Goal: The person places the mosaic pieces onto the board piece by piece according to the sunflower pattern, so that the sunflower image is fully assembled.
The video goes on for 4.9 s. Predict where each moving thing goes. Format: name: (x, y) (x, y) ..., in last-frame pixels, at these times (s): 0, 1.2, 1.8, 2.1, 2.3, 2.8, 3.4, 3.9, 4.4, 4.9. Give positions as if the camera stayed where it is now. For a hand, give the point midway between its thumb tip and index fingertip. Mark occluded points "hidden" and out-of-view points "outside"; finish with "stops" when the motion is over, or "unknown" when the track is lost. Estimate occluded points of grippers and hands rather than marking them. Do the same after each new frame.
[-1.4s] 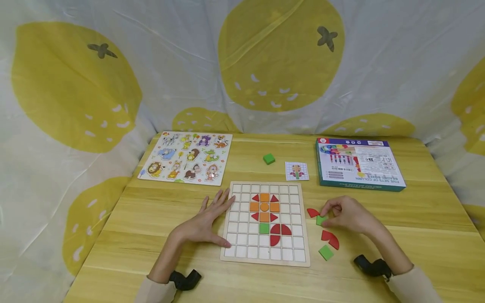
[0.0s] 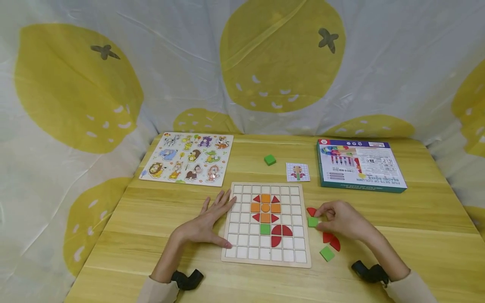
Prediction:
green square mosaic tile: (313, 222) (266, 241) stops
green square mosaic tile: (327, 253) (327, 253) (327, 253) (327, 253) (327, 253) (320, 238) (316, 229) (274, 249) (266, 253) (265, 253)
red quarter-circle mosaic tile: (327, 237) (327, 237) (327, 237) (327, 237) (327, 237) (319, 221) stops
right hand: (311, 225) (261, 243) (274, 234) (306, 238) (321, 251) (316, 242) (314, 234) (273, 252) (264, 257) (258, 256)

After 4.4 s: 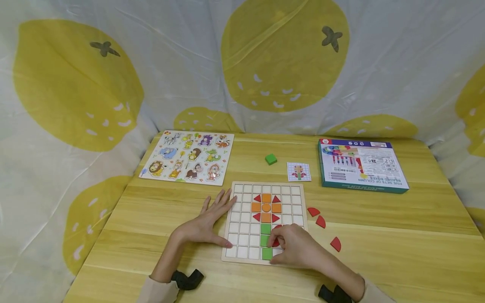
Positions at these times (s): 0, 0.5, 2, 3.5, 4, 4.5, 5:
red quarter-circle mosaic tile: (314, 211) (314, 211) (314, 209) (256, 227) stops
right hand: (264, 258) (259, 257) (308, 213) (249, 229) (248, 229) (249, 227) (306, 218)

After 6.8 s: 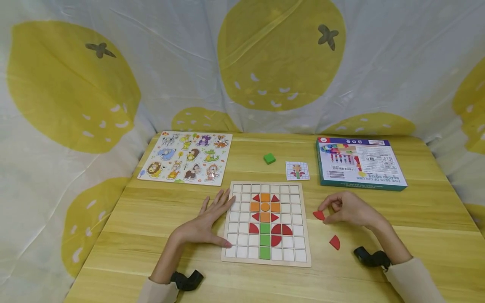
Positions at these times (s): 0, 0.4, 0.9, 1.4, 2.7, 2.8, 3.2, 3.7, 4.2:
red quarter-circle mosaic tile: (319, 215) (292, 210) (247, 230) (245, 228) (243, 231) stops
right hand: (317, 217) (289, 215) (244, 235) (240, 232) stops

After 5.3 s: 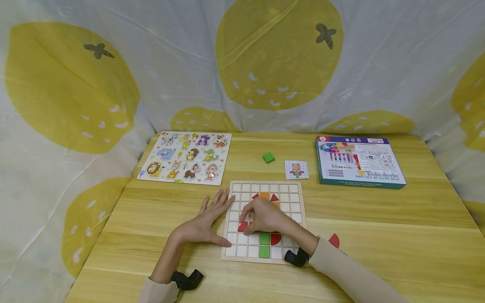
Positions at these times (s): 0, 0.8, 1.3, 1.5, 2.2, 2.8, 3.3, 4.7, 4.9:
red quarter-circle mosaic tile: (334, 241) (334, 241) (334, 241) (334, 241) (334, 241) (334, 241) (331, 239) (304, 218) (279, 228)
right hand: (237, 230) (238, 230) (238, 230) (238, 229) (277, 221) (329, 237) (328, 240) (301, 222) (275, 232)

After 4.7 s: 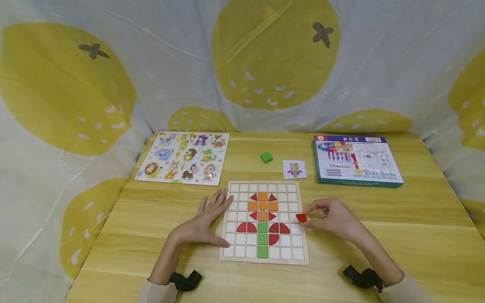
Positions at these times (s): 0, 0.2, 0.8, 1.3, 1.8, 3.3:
red quarter-circle mosaic tile: (302, 218) (276, 228) (252, 239) stops
right hand: (299, 222) (273, 232) (248, 245) (246, 243) (246, 242) (247, 227)

